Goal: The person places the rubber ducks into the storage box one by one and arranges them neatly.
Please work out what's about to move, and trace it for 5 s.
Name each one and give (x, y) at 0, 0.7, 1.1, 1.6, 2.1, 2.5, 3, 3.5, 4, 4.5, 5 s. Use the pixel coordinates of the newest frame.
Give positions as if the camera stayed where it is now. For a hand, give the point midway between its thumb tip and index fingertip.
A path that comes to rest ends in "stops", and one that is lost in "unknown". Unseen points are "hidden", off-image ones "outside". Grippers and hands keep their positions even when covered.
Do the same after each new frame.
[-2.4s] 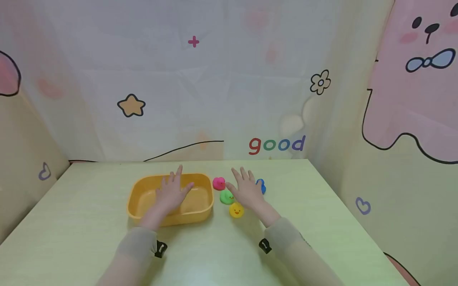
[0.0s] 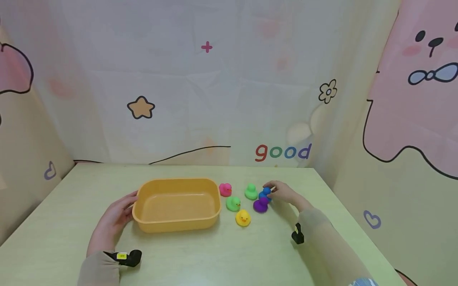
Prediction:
blue rubber duck: (266, 195) (269, 190) (270, 191) (272, 196) (272, 196) (272, 196) (272, 196) (272, 196) (272, 196) (272, 185) (246, 172)
right hand: (265, 188) (271, 185) (271, 186) (273, 191) (273, 192) (278, 182) (274, 190) (273, 194) (271, 193) (270, 182) (246, 170)

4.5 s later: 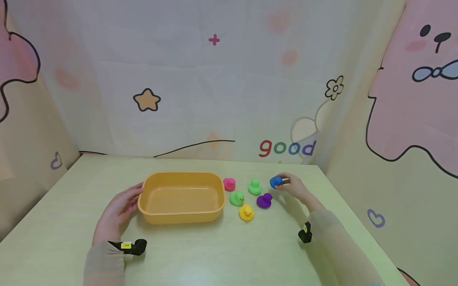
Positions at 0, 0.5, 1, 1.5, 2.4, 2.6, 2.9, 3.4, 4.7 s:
blue rubber duck: (276, 182) (251, 168) (216, 162) (182, 169) (161, 184) (160, 186) (159, 189) stops
right hand: (274, 179) (250, 166) (218, 161) (186, 166) (168, 182) (165, 184) (165, 186) (165, 188) (225, 172)

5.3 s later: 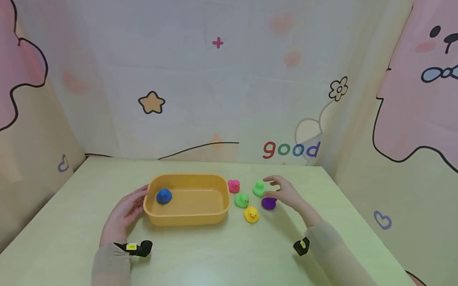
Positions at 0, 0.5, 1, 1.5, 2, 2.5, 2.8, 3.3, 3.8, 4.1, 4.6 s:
purple rubber duck: (269, 203) (269, 203) (269, 203) (270, 201) (272, 195) (275, 195) (275, 196) stops
right hand: (264, 183) (271, 189) (270, 194) (270, 194) (274, 189) (275, 190) (274, 191) (274, 195) (276, 191) (276, 185) (274, 190)

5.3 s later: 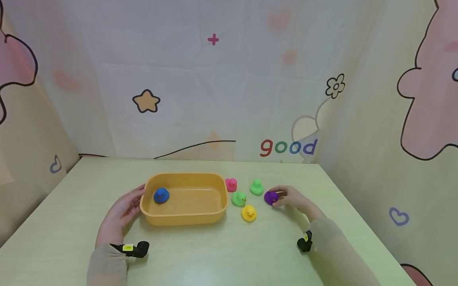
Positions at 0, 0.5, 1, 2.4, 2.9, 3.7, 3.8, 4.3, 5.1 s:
purple rubber duck: (271, 198) (272, 196) (272, 185) (215, 168) (187, 182) (181, 190) stops
right hand: (269, 193) (270, 191) (271, 182) (218, 166) (192, 178) (183, 187) (182, 188) (184, 189) (195, 178)

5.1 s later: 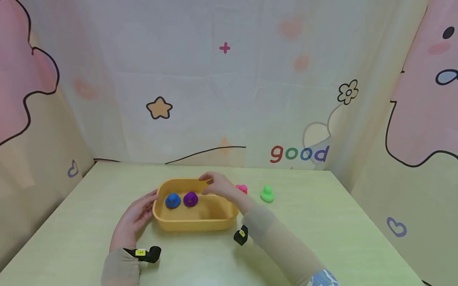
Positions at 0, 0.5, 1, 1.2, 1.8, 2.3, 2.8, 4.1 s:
right hand: (205, 183) (243, 170) (266, 177) (267, 182) (265, 187) (267, 186) (273, 187) (276, 190)

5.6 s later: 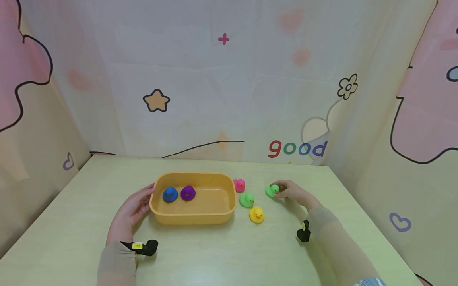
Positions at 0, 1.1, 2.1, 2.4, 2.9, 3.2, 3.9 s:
green rubber duck: (272, 191) (272, 182) (242, 171) (227, 172) (210, 180) (207, 186) (207, 192)
right hand: (271, 187) (270, 177) (244, 169) (230, 170) (213, 177) (210, 183) (209, 188)

